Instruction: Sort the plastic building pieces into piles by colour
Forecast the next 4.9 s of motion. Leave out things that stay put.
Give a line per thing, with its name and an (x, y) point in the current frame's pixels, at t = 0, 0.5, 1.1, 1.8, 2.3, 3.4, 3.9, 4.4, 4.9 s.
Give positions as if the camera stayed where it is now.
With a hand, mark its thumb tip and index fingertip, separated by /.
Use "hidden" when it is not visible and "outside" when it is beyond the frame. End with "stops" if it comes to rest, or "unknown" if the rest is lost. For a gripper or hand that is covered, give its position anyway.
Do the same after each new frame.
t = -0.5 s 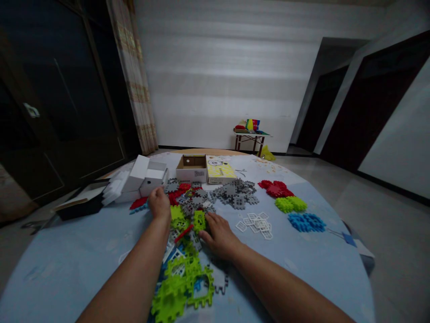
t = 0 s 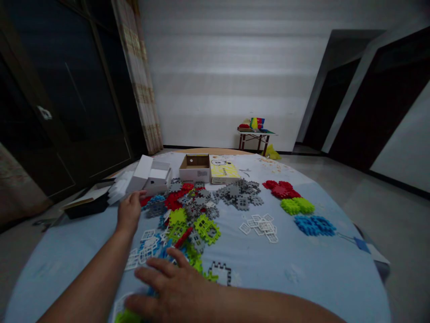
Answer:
heap of mixed-colour building pieces: (176, 235) (178, 233) (173, 231) (178, 229) (194, 219) stops
lime green open frame piece: hidden hidden hidden hidden hidden (230, 220) (230, 220) (226, 215) (252, 213)
left hand: (141, 191)/(148, 190) (133, 203)/(141, 202) (137, 208)/(145, 205) (131, 209)/(139, 204) (152, 220)/(151, 222) unknown
right hand: outside/(135, 297) (159, 254)/(162, 234) (188, 321)/(178, 266) (196, 266)/(195, 230) (214, 245)/(213, 222) (244, 255)/(240, 252) (268, 236)/(264, 236) (270, 240)/(265, 240) (255, 219)/(244, 218)

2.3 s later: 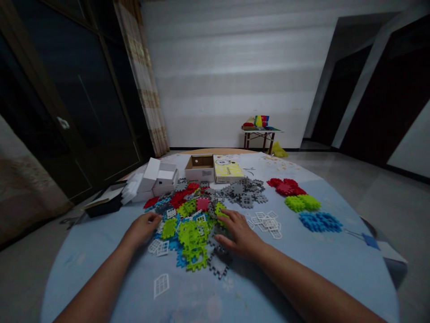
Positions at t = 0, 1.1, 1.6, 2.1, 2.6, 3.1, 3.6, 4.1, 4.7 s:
lime green open frame piece: hidden (232, 217) (232, 217) (229, 212) (252, 209) (266, 210) (298, 195) hidden hidden
right hand: (219, 240)/(217, 220) (248, 250)/(244, 248) (271, 233)/(267, 232) (273, 236)/(268, 236) (257, 216)/(247, 215) (262, 216)/(256, 208) (291, 197)/(303, 191) (261, 203)/(260, 196) (228, 216)/(224, 215)

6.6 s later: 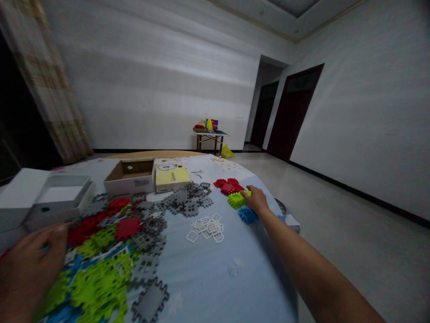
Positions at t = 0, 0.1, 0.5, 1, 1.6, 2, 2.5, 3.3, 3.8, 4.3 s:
small grey building piece: hidden hidden (152, 229) (150, 228) (172, 191) hidden hidden hidden hidden hidden
right hand: (243, 192)/(248, 187) (236, 194)/(238, 190) (179, 227)/(176, 220) (152, 237)/(152, 234) (173, 194)/(172, 187) (121, 224)/(133, 210) (110, 225)/(117, 215) (158, 223)/(151, 218) (209, 209)/(203, 206) (214, 217)/(209, 216)

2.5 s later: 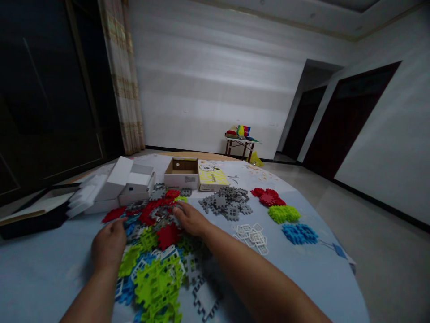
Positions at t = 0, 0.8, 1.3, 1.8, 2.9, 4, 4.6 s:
left hand: (120, 221)/(127, 219) (122, 221)/(127, 219) (123, 219)/(128, 218) (150, 206)/(148, 203) (191, 192)/(187, 198) (185, 188)/(184, 189) unknown
right hand: (174, 210)/(175, 202) (204, 217)/(198, 211) (254, 215)/(247, 210) (257, 224)/(250, 222) (257, 222)/(249, 221) stops

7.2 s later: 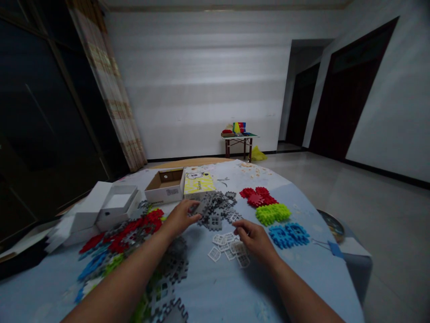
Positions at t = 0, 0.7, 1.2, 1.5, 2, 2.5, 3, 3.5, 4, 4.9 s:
grey square building piece: (200, 208) (195, 204) (196, 195) (199, 190) hidden hidden hidden hidden hidden hidden
grey square building piece: hidden hidden hidden hidden hidden hidden (147, 234) (169, 224) (192, 203) hidden
left hand: (201, 216)/(199, 205) (199, 208)/(195, 200) (197, 192)/(196, 192) (200, 187)/(199, 185) (166, 206)/(165, 211) (164, 228)/(164, 231) (149, 239)/(148, 238) (171, 221)/(168, 229) (192, 200)/(188, 199) (73, 255)/(80, 255)
right hand: (238, 229)/(233, 226) (238, 230)/(231, 227) (237, 230)/(231, 227) (237, 231)/(230, 228) (235, 233)/(229, 231) (235, 235)/(228, 232) (236, 234)/(230, 230) (237, 233)/(230, 229) (237, 233)/(230, 230) (219, 242)/(214, 239)

